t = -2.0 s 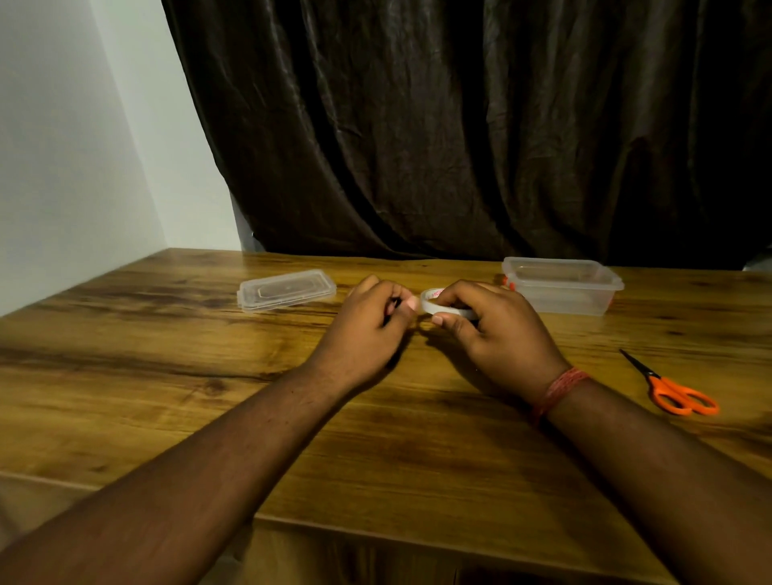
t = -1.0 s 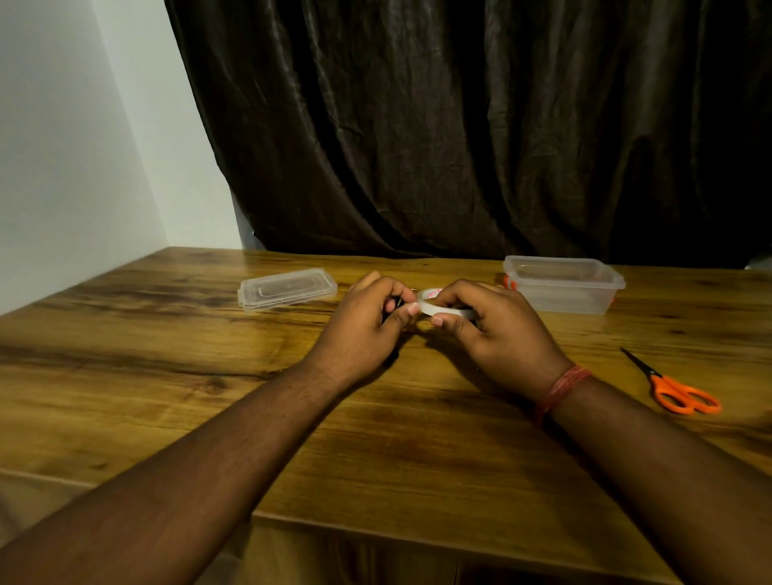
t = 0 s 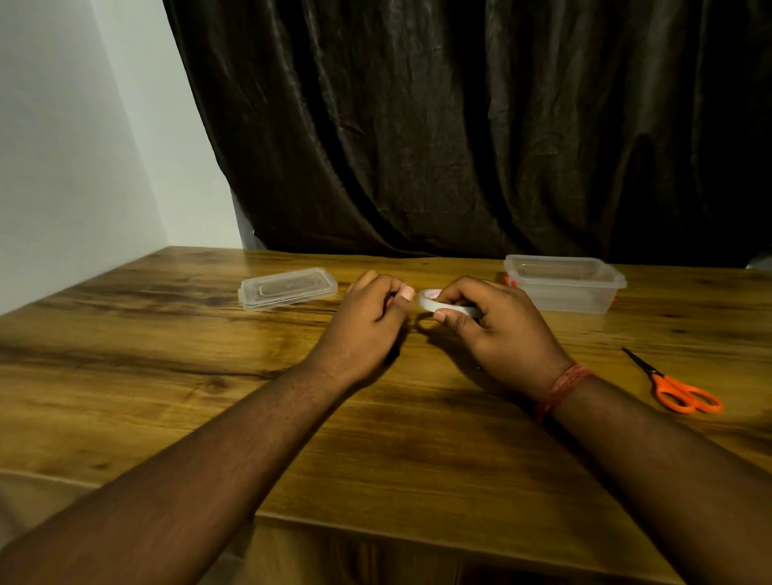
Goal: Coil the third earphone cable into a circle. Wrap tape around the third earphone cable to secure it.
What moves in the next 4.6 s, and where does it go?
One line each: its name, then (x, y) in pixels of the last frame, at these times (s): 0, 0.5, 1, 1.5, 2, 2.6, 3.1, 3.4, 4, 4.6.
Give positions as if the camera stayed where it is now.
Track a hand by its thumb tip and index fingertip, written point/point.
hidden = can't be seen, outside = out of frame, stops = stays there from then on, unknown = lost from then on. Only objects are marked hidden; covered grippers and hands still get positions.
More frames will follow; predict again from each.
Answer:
roll of clear tape: (445, 304) (443, 305) (431, 319) (432, 322) (439, 325) (438, 331) (438, 334) (426, 329) (438, 334) (458, 335)
orange-handled scissors: (672, 387) (672, 387) (672, 387) (672, 387) (672, 387) (672, 387) (672, 387) (656, 382) (675, 402) (422, 357)
coiled black earphones with silver earbuds: (390, 304) (389, 307) (385, 326) (388, 319) (390, 316) (386, 323) (380, 331) (375, 324) (387, 326) (395, 328)
left hand: (411, 290)/(415, 295) (411, 302)/(413, 303) (392, 302)/(400, 306) (385, 297)/(395, 297) (381, 287)/(393, 294) (380, 295)/(392, 301) (376, 301)/(387, 308) (370, 296)/(378, 302) (382, 297)/(390, 301) (388, 303)/(394, 304)
right hand: (438, 311)/(438, 306) (437, 312)/(437, 307) (446, 330)/(449, 334) (441, 325)/(448, 341) (448, 337)/(449, 345) (450, 341)/(443, 339) (581, 321)/(584, 326) (644, 371)/(669, 385) (672, 404)/(716, 402) (429, 345)/(412, 369)

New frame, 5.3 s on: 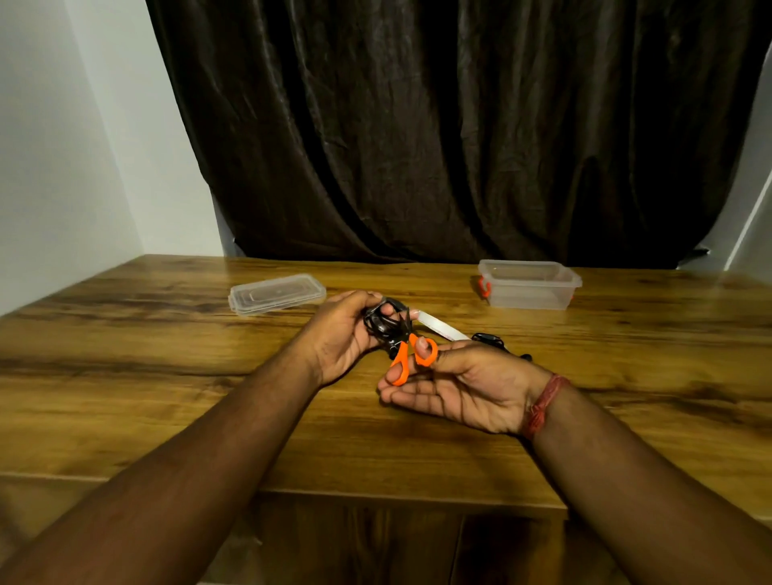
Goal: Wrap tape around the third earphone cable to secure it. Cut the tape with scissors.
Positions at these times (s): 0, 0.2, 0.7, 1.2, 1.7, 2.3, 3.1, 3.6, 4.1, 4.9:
roll of clear tape: (443, 328) (446, 329) (452, 326) (452, 352) (452, 352) (452, 352) (585, 353) (585, 350) stops
orange-handled scissors: (410, 349) (417, 347) (421, 344) (418, 355) (607, 363) (648, 372) stops
coiled black earphones with silver earbuds: (385, 323) (389, 323) (391, 321) (393, 329) (376, 329) (384, 330) (383, 332) (412, 335) (405, 326) (405, 321)
left hand: (381, 300)/(387, 301) (383, 300)/(388, 300) (383, 298)/(391, 300) (392, 308)/(398, 311) (371, 303)/(377, 305) (376, 305)/(385, 307) (375, 307)/(384, 309) (410, 311)/(416, 315) (412, 299)/(415, 300) (417, 298)/(419, 300)
right hand: (411, 348)/(386, 382) (414, 351)/(389, 377) (418, 353)/(401, 371) (417, 363)/(405, 386) (605, 364)/(632, 365) (492, 348)/(498, 336) (605, 371)/(592, 361) (468, 299)/(464, 300) (416, 302)/(414, 301) (421, 301)/(420, 303)

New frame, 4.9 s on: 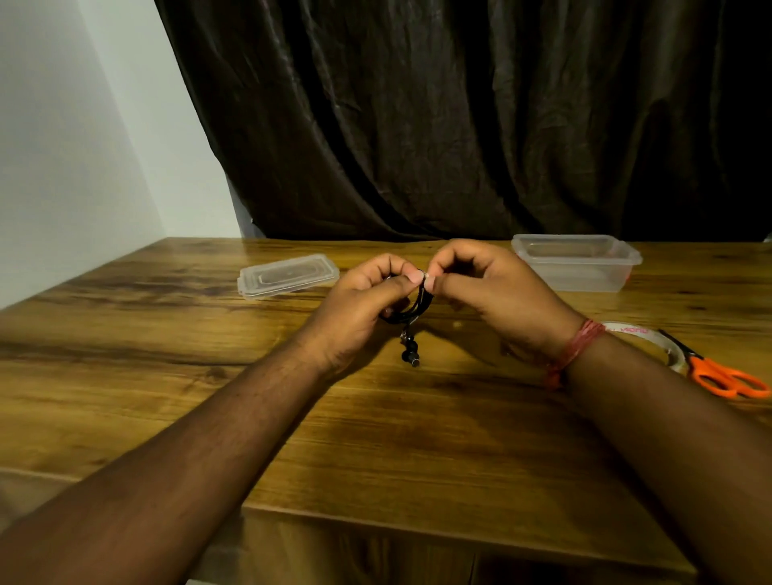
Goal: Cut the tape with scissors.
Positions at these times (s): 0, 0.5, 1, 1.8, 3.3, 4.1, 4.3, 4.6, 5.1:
coiled black earphones with silver earbuds: (407, 306) (402, 299) (403, 313) (409, 327) (403, 318) (400, 305) (400, 304) (398, 302) (387, 296)
left hand: (421, 279)/(423, 281) (391, 275)/(409, 263) (403, 286)/(412, 263) (413, 293)/(419, 285) (413, 282)/(419, 291) (406, 278)/(413, 279) (402, 274)/(411, 274) (400, 272)/(409, 272) (394, 262)/(400, 270)
right hand: (425, 282)/(425, 284) (441, 264)/(457, 249) (412, 281)/(396, 278) (415, 299)/(401, 298) (417, 297)/(419, 256) (423, 287)/(417, 265) (425, 284)/(417, 269) (423, 287)/(414, 275) (439, 271)/(427, 278)

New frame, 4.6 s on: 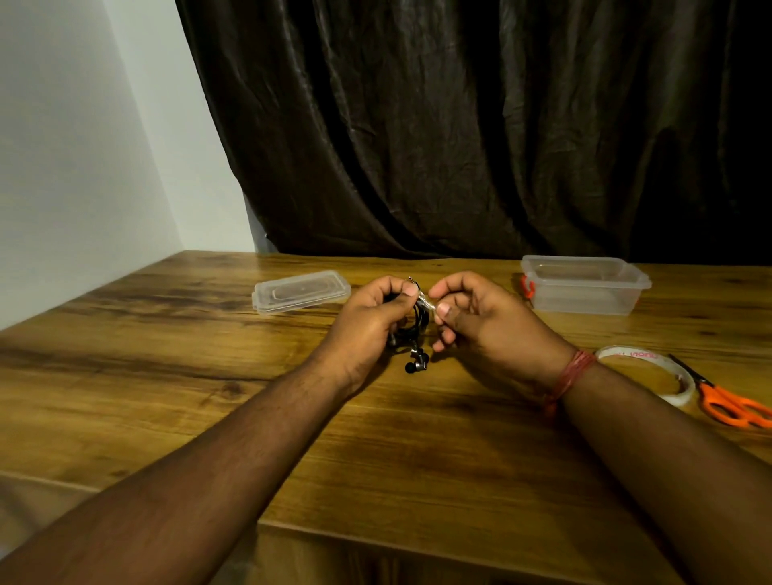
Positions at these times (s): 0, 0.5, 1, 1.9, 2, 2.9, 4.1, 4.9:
coiled black earphones with silver earbuds: (411, 323) (402, 317) (409, 323) (422, 327) (424, 328) stops
left hand: (414, 294)/(423, 295) (409, 285)/(414, 292) (416, 288)/(422, 293) (410, 293)/(425, 271) (413, 292)/(431, 275) (421, 301)/(421, 306) (409, 303)/(427, 302) (419, 310)/(432, 295)
right hand: (436, 309)/(427, 297) (452, 293)/(441, 301) (428, 309)/(429, 312) (424, 315)/(426, 317) (428, 313)/(430, 316) (433, 312)/(432, 314) (453, 289)/(451, 290) (440, 306)/(434, 297)

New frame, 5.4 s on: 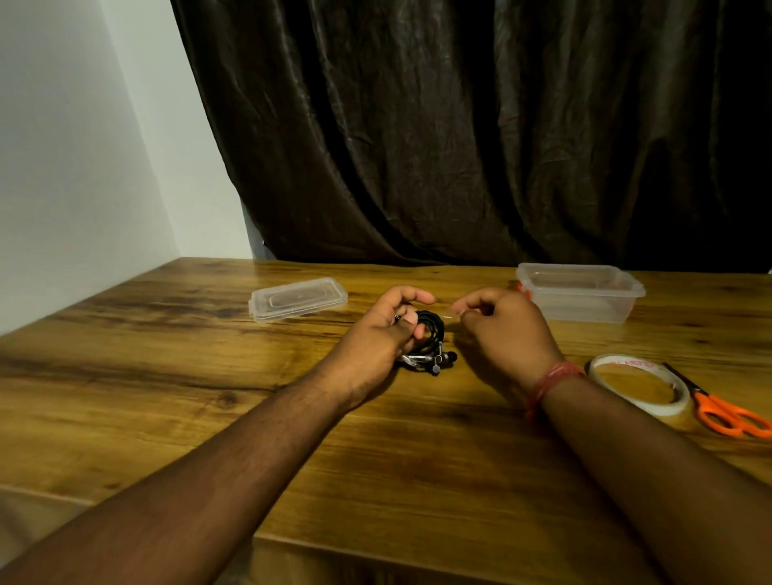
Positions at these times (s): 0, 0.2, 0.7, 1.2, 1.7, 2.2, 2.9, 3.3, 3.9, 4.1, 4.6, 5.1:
coiled black earphones with silver earbuds: (423, 340) (419, 338) (413, 338) (409, 345) (407, 338) (412, 326) (426, 328) (428, 334) stops
left hand: (417, 322)/(437, 300) (410, 317)/(431, 295) (402, 314)/(426, 306) (417, 308)/(422, 319) (404, 310)/(410, 306) (404, 296)/(410, 294) (417, 300)/(422, 300) (422, 308)/(427, 306) stops
right hand: (465, 308)/(450, 310) (446, 310)/(433, 312) (435, 317)/(424, 311) (418, 325)/(418, 317) (392, 336)/(402, 311) (417, 332)/(411, 295) (425, 318)/(426, 296) (419, 328)/(423, 314) (425, 325)/(426, 321) (428, 317)/(424, 310) (422, 339)/(419, 311) (420, 328)/(420, 316)

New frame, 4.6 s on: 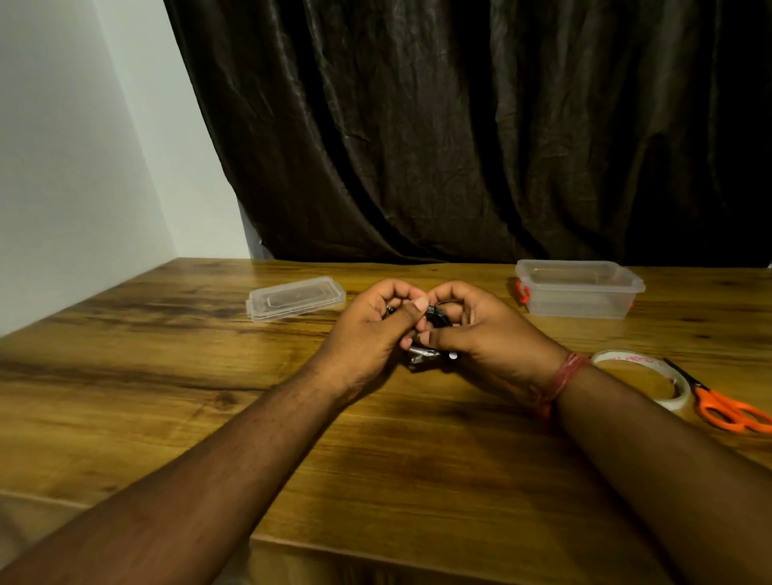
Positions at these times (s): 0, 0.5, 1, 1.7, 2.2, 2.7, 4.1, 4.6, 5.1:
coiled black earphones with silver earbuds: (431, 335) (428, 336) (431, 333) (433, 342) (432, 349) (414, 344) (426, 345) (431, 358) (425, 359)
left hand: (424, 304)/(431, 302) (423, 307)/(430, 304) (428, 305)/(433, 306) (426, 313)/(432, 313) (425, 317)/(435, 323) (407, 323)/(422, 318) (415, 327)/(413, 312) (416, 335)/(421, 330) (406, 330)/(419, 327)
right hand: (421, 337)/(419, 309) (419, 326)/(419, 313) (426, 320)/(420, 309) (430, 300)/(432, 287) (433, 309)/(425, 297) (416, 328)/(408, 319) (439, 328)/(443, 324) (439, 331)/(442, 343) (452, 313)/(448, 322)

